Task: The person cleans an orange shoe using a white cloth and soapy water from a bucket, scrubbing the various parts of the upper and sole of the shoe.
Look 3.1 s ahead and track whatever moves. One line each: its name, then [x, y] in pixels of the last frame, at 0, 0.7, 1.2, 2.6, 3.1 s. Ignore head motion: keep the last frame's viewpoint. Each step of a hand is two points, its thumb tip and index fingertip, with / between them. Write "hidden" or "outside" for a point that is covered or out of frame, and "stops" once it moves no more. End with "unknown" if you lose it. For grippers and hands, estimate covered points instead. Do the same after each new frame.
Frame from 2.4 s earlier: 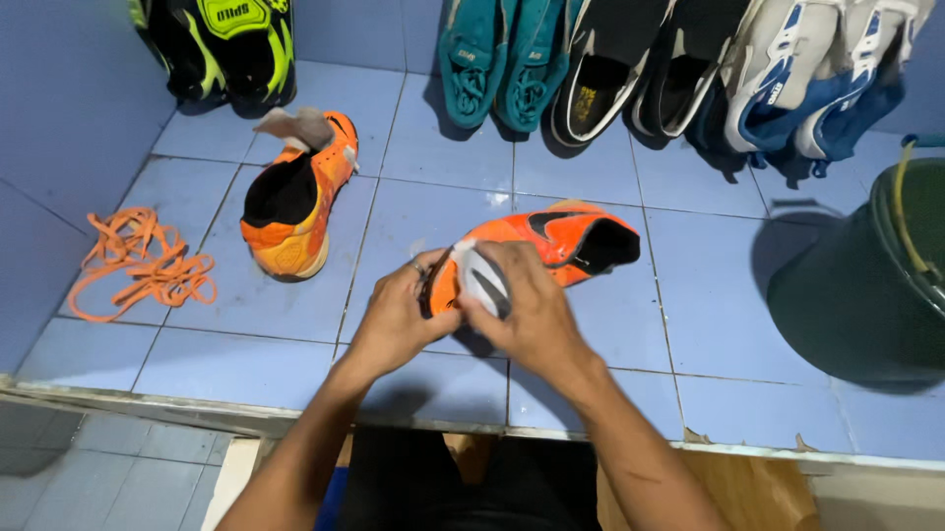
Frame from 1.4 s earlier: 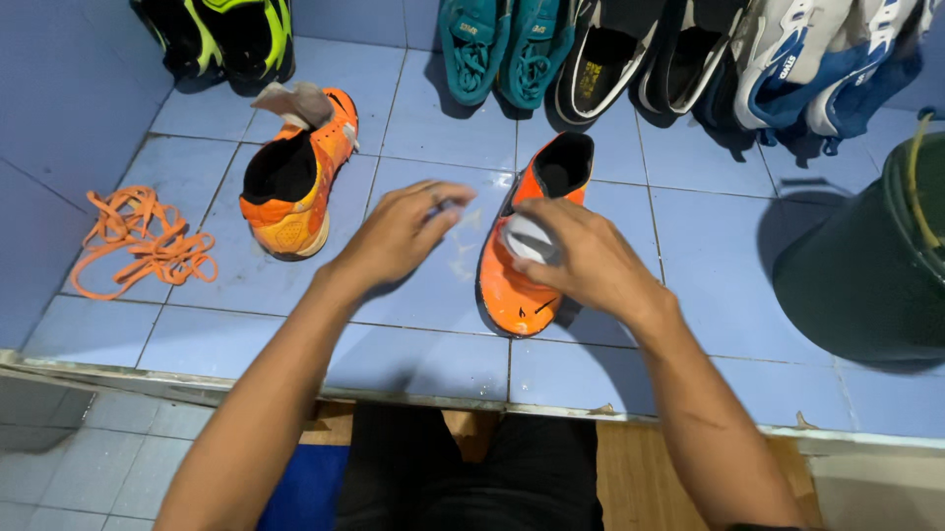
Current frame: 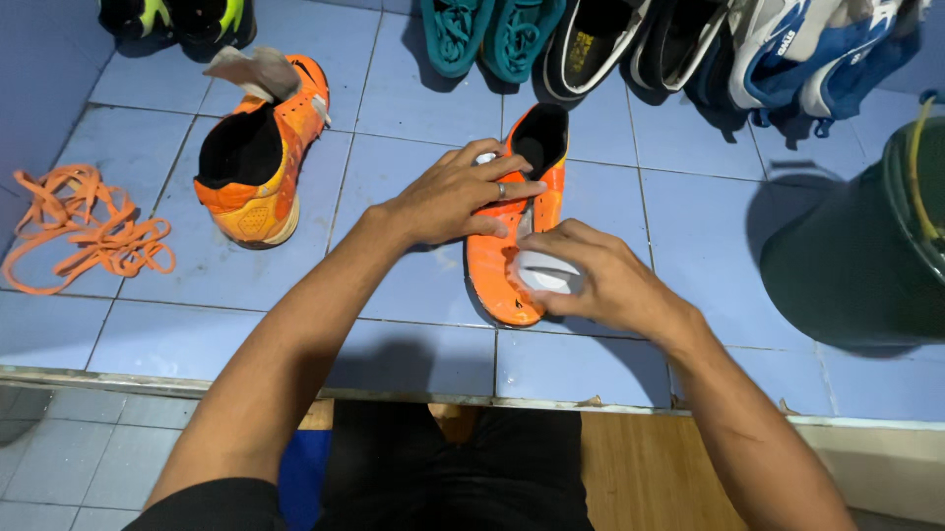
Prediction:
white and grey scrub brush: [546, 273] [569, 221] [544, 270] [539, 280] [630, 310]
left hand: [507, 245]/[544, 197] [510, 230]/[541, 181] [507, 212]/[536, 181] [502, 206]/[532, 183] [472, 206]/[502, 172]
right hand: [536, 312]/[520, 252] [553, 256]/[554, 201] [534, 307]/[517, 248] [525, 324]/[507, 261] [607, 342]/[616, 274]

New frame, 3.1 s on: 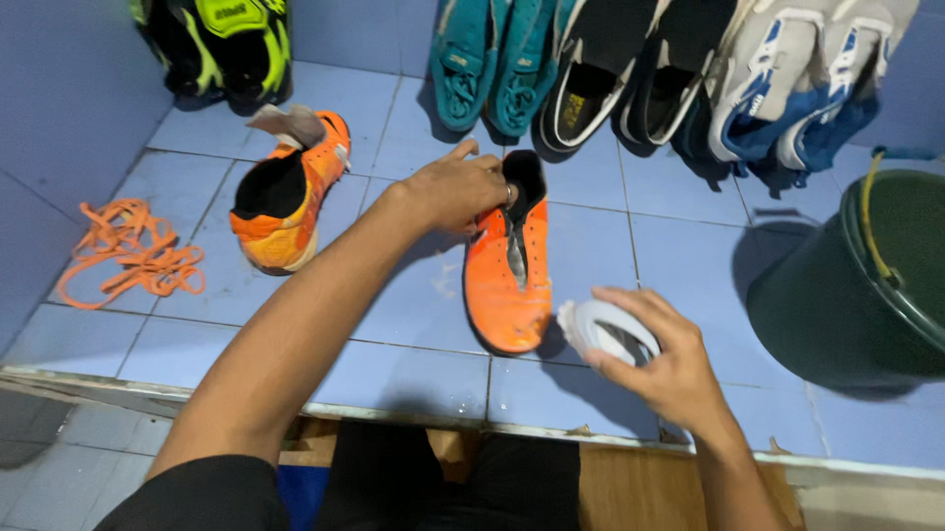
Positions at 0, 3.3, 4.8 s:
orange sneaker with black swoosh: [509, 254] [359, 192] [359, 192]
orange sneaker with raised grey tongue: [291, 192] [495, 268] [490, 284]
white and grey scrub brush: [608, 333] hidden [539, 227]
left hand: [472, 241]/[500, 212] [522, 317]/[503, 260] [493, 333]/[512, 290]

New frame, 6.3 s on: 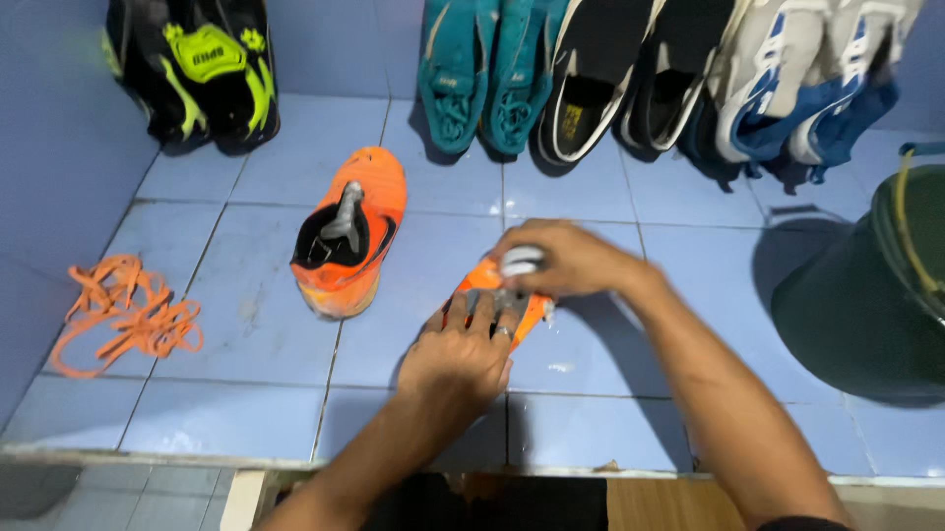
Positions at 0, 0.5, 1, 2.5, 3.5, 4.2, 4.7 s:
white and grey scrub brush: [521, 263] [503, 247] [541, 255] [534, 262] [557, 248] [556, 250] [570, 271]
right hand: [504, 291]/[494, 263] [503, 279]/[496, 245] [520, 287]/[514, 259] [519, 291]/[507, 265] [548, 281]/[537, 253] [553, 275]/[546, 242] [553, 298]/[541, 269]

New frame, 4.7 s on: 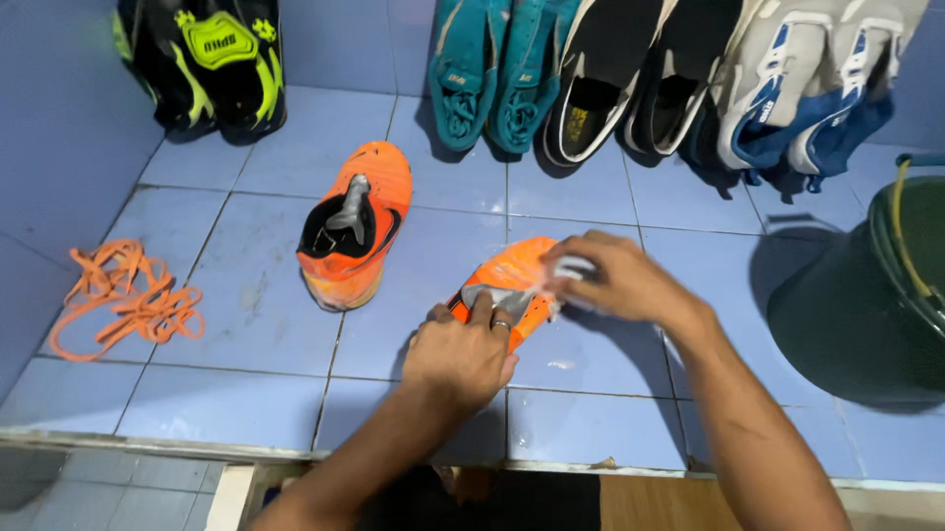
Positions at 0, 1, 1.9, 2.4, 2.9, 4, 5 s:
white and grey scrub brush: [571, 270] [543, 241] [489, 242] [522, 221] [531, 226] [583, 258] [565, 279]
right hand: [554, 296]/[543, 268] [533, 271]/[521, 247] [485, 276]/[467, 257] [511, 255]/[502, 237] [526, 250]/[514, 237] [564, 281]/[568, 247] [556, 285]/[560, 251]

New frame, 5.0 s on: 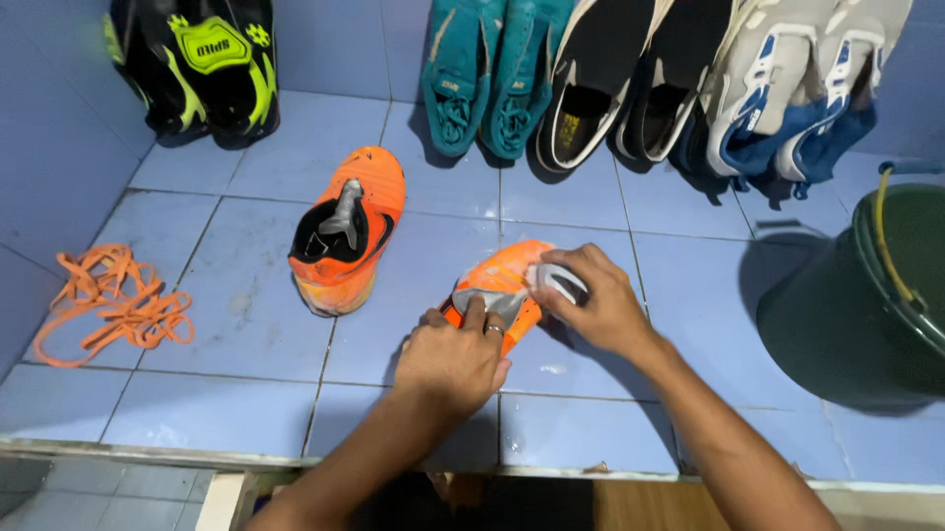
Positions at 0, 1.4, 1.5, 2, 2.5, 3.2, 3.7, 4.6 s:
white and grey scrub brush: [557, 283] [478, 262] [497, 237] [477, 265] [515, 276] [543, 280] [558, 268] [568, 255]
right hand: [547, 290]/[552, 255] [476, 280]/[465, 254] [486, 265]/[475, 243] [474, 288]/[460, 260] [513, 293]/[496, 263] [529, 310]/[518, 275] [546, 298]/[539, 260] [556, 283]/[553, 242]

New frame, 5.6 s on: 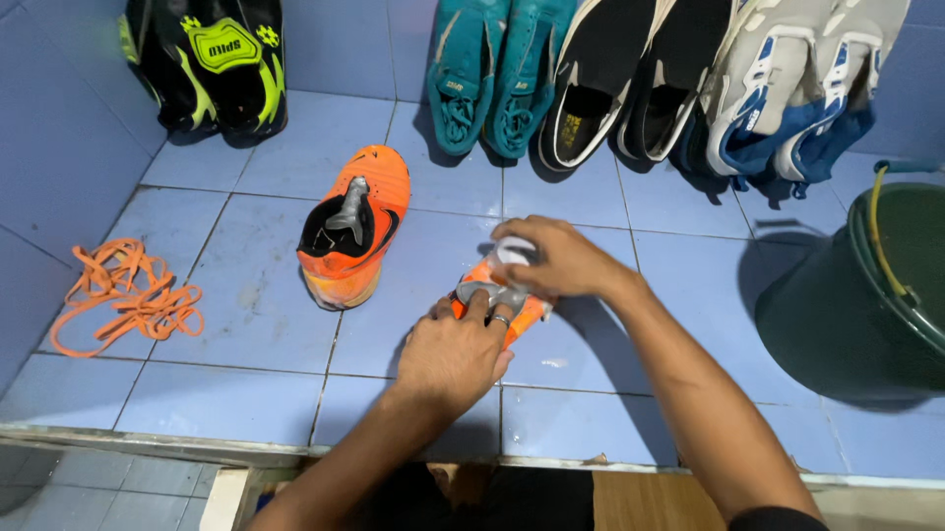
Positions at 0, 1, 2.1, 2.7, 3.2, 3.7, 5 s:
white and grey scrub brush: [514, 254] [496, 234] [506, 258] [523, 258] [544, 246] [533, 272] [570, 263]
right hand: [509, 274]/[502, 237] [487, 268]/[475, 227] [504, 281]/[493, 244] [520, 281]/[517, 244] [534, 275]/[525, 237] [528, 291]/[514, 251] [552, 290]/[549, 249]

